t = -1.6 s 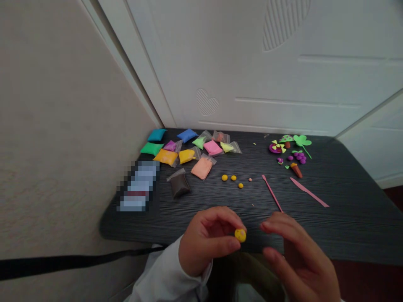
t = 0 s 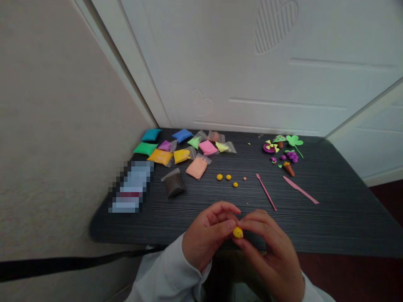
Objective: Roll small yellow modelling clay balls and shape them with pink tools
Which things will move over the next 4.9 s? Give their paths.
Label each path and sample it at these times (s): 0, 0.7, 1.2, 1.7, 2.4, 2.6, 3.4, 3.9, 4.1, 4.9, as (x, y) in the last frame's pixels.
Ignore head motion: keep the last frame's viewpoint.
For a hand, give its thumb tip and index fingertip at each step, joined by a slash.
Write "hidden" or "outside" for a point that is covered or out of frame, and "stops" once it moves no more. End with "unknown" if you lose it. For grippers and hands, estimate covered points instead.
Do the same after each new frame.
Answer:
yellow clay ball: (238, 233) (238, 226) (241, 224) (240, 224) (237, 219) (238, 217) (240, 226) (243, 222) (256, 199) (251, 188)
left hand: (237, 223)/(239, 213) (239, 218)/(239, 213) (238, 214)/(237, 212) (238, 215)/(237, 213) (234, 216)/(230, 208) (233, 215)/(229, 207) (236, 216)/(236, 210) (238, 216)/(237, 209) (227, 201)/(228, 198) (227, 201)/(229, 201)
right hand: (241, 241)/(237, 228) (242, 234)/(239, 224) (241, 231)/(239, 221) (241, 231)/(241, 221) (238, 228)/(237, 217) (238, 226)/(238, 215) (242, 233)/(240, 222) (243, 230)/(243, 220) (256, 206)/(257, 198) (253, 194)/(254, 188)

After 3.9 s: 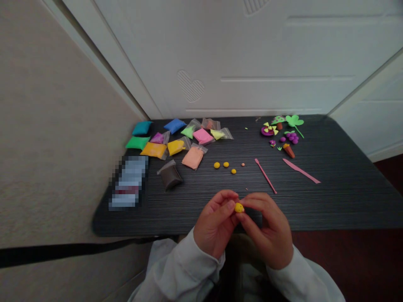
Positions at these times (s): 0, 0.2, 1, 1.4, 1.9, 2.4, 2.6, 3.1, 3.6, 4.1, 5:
yellow clay ball: (239, 208) (253, 184) (249, 174) stops
yellow clay ball: (234, 171) (234, 171) (234, 171) (234, 171) (234, 171) (234, 171) (234, 172) (238, 183) stops
left hand: (235, 202)/(234, 196) (224, 189)/(225, 186) (225, 189)/(226, 188) (225, 191)/(226, 189) (231, 193)/(234, 190) (234, 175)/(237, 169) (233, 175)/(237, 170) (239, 185)/(238, 183) (240, 186)/(239, 184) (241, 188)/(240, 184) (247, 205)/(255, 194)
right hand: (241, 215)/(240, 206) (254, 191)/(254, 183) (251, 179)/(252, 174) (251, 179)/(253, 172) (263, 181)/(261, 175) (266, 179)/(264, 174) (267, 179)/(264, 174) (249, 191)/(245, 187) (254, 186)/(250, 185) (263, 185)/(268, 173) (260, 200)/(263, 184)

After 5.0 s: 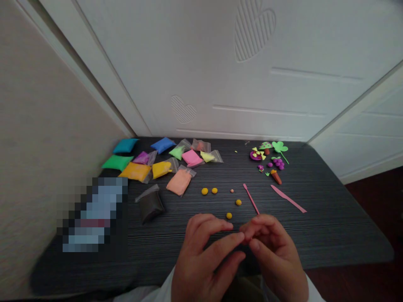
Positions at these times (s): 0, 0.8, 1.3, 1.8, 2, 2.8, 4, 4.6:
left hand: (237, 247)/(245, 236) (225, 256)/(236, 246) (226, 256)/(236, 242) (230, 259)/(239, 246) (236, 266)/(245, 252) (233, 244)/(240, 251) (234, 242)/(235, 245) (222, 232)/(223, 242)
right hand: (251, 241)/(254, 221) (253, 255)/(251, 220) (260, 265)/(257, 218) (256, 260)/(255, 222) (255, 276)/(254, 225) (244, 256)/(249, 228) (235, 247)/(226, 229) (265, 243)/(256, 227)

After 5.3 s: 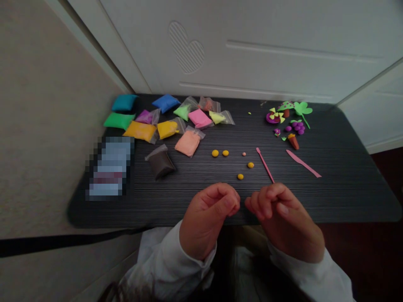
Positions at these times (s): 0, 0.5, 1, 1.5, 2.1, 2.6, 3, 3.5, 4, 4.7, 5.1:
tiny peach clay bit: hidden (245, 208) (245, 202) (246, 197) (246, 196) hidden hidden hidden hidden hidden hidden
left hand: (236, 196)/(237, 210) (243, 207)/(244, 209) (245, 207)/(245, 205) (239, 194)/(249, 199) (232, 199)/(247, 192) (230, 199)/(249, 201) (229, 199)/(250, 202) (229, 198)/(250, 201) (229, 197)/(248, 200) (228, 196)/(247, 201) (231, 199)/(248, 203)
right hand: (278, 208)/(269, 201) (268, 214)/(263, 205) (250, 212)/(246, 203) (250, 207)/(247, 200) (250, 203)/(250, 198) (249, 207)/(244, 198) (247, 208)/(244, 200) (252, 208)/(244, 200) (248, 207)/(243, 198) (250, 206)/(243, 198) (246, 209)/(244, 200)

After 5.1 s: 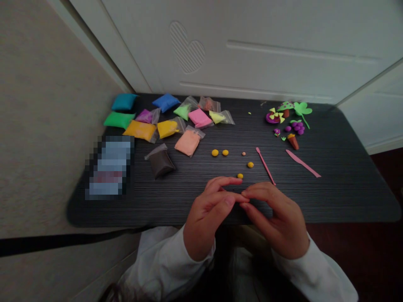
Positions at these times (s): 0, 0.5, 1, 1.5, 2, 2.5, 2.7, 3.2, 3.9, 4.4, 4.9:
left hand: (230, 199)/(247, 202) (233, 204)/(250, 205) (235, 205)/(251, 205) (234, 207)/(251, 207) (233, 206)/(251, 206) (233, 207)/(251, 205) (232, 202)/(250, 204) (235, 203)/(250, 203) (234, 201)/(248, 199) (243, 209)/(249, 207) (231, 195)/(238, 193)
right hand: (245, 208)/(243, 199) (242, 208)/(242, 201) (244, 210)/(243, 202) (243, 211)/(243, 205) (246, 212)/(243, 206) (246, 211)/(242, 203) (252, 210)/(242, 200) (247, 208)/(241, 198) (249, 208)/(244, 200) (251, 212)/(246, 207) (259, 198)/(257, 193)

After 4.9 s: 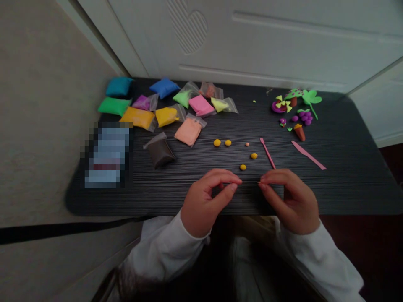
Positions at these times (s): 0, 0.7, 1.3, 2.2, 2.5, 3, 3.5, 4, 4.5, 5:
pink sculpting stick: (270, 157) (270, 157) (283, 157) (294, 164) (294, 166) (282, 169) (271, 192) (254, 226) (323, 191) (289, 163)
tiny peach clay bit: (259, 183) (251, 176) stops
left hand: (235, 186)/(242, 184) (235, 181)/(237, 180) (231, 176)/(233, 176) (234, 177)/(238, 176) (236, 178)/(239, 176) (237, 180)/(237, 180) (235, 175)/(232, 176) (235, 174)/(232, 174) (236, 175)/(233, 175) (236, 176)/(235, 177)
right hand: (263, 189)/(261, 184) (263, 180)/(261, 174) (280, 162)/(284, 160) (282, 171)/(278, 171) (279, 172)/(275, 173) (268, 175)/(265, 175) (256, 204)/(247, 194) (247, 229)/(234, 230) (298, 187)/(289, 184) (279, 163)/(271, 166)

